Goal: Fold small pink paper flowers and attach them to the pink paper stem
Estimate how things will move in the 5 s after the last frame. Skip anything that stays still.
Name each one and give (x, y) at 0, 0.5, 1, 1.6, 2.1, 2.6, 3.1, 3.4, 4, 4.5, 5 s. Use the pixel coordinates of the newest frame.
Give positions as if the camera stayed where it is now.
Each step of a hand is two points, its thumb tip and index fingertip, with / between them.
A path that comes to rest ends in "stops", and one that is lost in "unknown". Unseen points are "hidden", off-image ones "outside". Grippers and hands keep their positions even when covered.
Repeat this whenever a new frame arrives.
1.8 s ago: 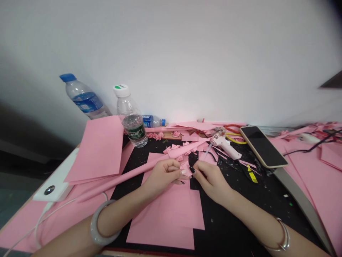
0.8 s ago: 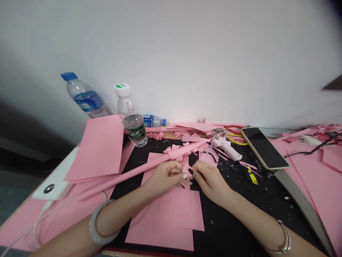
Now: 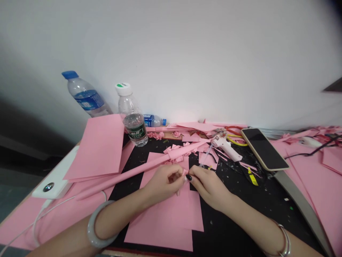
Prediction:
left hand: (185, 178)/(179, 185) (188, 173)/(185, 171) (188, 168)/(191, 172) (189, 167)/(189, 178) (188, 168)/(187, 178) (190, 172)/(186, 176) (192, 176)/(188, 180) (191, 176)/(189, 181) (191, 175)/(187, 179) (193, 176)/(193, 180) (185, 170)/(185, 177)
right hand: (191, 175)/(192, 183) (194, 167)/(197, 180) (195, 169)/(191, 164) (194, 170)/(188, 173) (193, 173)/(193, 180) (192, 174)/(191, 179) (193, 172)/(197, 184) (192, 173)/(199, 185) (192, 171)/(198, 182) (198, 167)/(197, 174) (198, 167)/(194, 163)

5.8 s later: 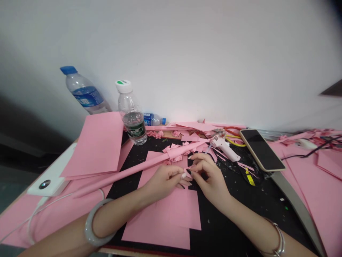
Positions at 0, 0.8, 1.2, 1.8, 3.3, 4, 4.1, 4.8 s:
left hand: (186, 175)/(192, 181) (188, 171)/(190, 177) (190, 171)/(190, 178) (188, 172)/(187, 178) (184, 171)/(184, 170) (180, 169)/(184, 175) (180, 167)/(183, 174) (185, 171)/(188, 175)

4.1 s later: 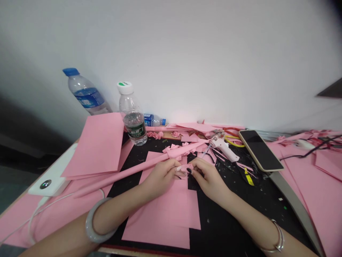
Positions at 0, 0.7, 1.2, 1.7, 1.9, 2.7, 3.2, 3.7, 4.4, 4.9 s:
small folded pink paper piece: (184, 170) (185, 169) (182, 170) (182, 171) (181, 173) (183, 175) (183, 174) (185, 181) (184, 183) (185, 176)
left hand: (180, 167)/(183, 173) (185, 171)/(188, 175) (188, 173)/(188, 176) (186, 175)/(189, 180) (184, 179)/(189, 186) (191, 178)/(191, 187) (192, 179)/(190, 189) (192, 188)/(189, 197) (193, 193)/(191, 200) (190, 178)/(187, 191)
right hand: (192, 168)/(189, 173) (193, 165)/(193, 172) (193, 169)/(192, 167) (190, 174)/(185, 173) (188, 175)/(184, 177) (193, 175)/(187, 180) (197, 173)/(187, 182) (188, 178)/(193, 185) (187, 183)/(195, 192) (195, 171)/(193, 178)

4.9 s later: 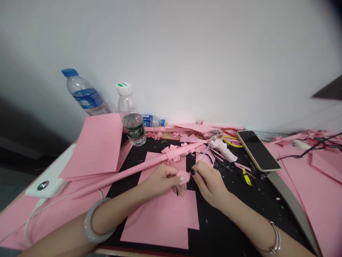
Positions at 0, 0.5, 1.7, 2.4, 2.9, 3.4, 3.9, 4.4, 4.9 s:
small folded pink paper piece: (184, 176) (187, 176) (183, 171) (185, 177) (182, 171) (183, 170) (186, 184) (185, 173) (184, 171)
left hand: (188, 179)/(186, 191) (179, 188)/(183, 195) (188, 172)/(186, 178) (189, 183)/(190, 189) (188, 175)/(190, 178) (188, 175)/(190, 178) (193, 188)/(190, 196) (188, 175)/(187, 185) (184, 173)/(182, 182)
right hand: (194, 172)/(192, 178) (185, 179)/(190, 182) (189, 171)/(186, 170) (188, 173)/(190, 181) (194, 173)/(186, 180) (195, 171)/(188, 181) (187, 178)/(197, 187) (194, 167)/(194, 171) (187, 170)/(188, 174)

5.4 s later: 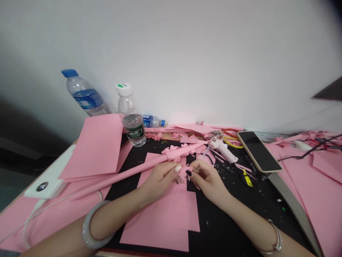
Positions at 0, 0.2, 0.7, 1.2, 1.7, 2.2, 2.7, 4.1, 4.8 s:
left hand: (180, 166)/(185, 178) (179, 166)/(184, 178) (178, 171)/(181, 180) (178, 171)/(183, 178) (182, 176)/(183, 184) (181, 173)/(180, 180) (184, 171)/(175, 167) (189, 180)/(184, 177) (186, 174)/(186, 180)
right hand: (188, 171)/(190, 174) (187, 170)/(190, 173) (187, 170)/(189, 173) (187, 170)/(189, 173) (186, 176)/(187, 180) (185, 176)/(185, 179) (187, 171)/(192, 180) (187, 174)/(196, 183) (189, 171)/(186, 174)

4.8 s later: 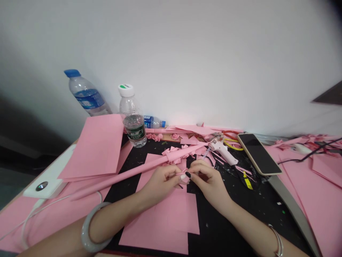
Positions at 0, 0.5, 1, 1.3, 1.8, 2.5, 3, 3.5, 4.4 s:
small folded pink paper piece: (185, 176) (184, 176) (183, 173) (180, 172) (179, 169) (187, 181) (186, 174) (184, 175) (186, 183)
left hand: (187, 176)/(186, 182) (184, 173)/(184, 179) (184, 170)/(183, 177) (182, 166)/(182, 171) (186, 169)/(185, 169) (191, 183)/(189, 192) (187, 176)/(185, 187) (185, 179)/(185, 191) (185, 188)/(189, 198)
right hand: (189, 173)/(187, 175) (191, 174)/(188, 179) (191, 175)/(184, 175) (192, 180)/(180, 172) (195, 178)/(181, 170) (192, 172)/(197, 184) (195, 168)/(191, 173) (189, 175)/(186, 175) (185, 178)/(186, 187)

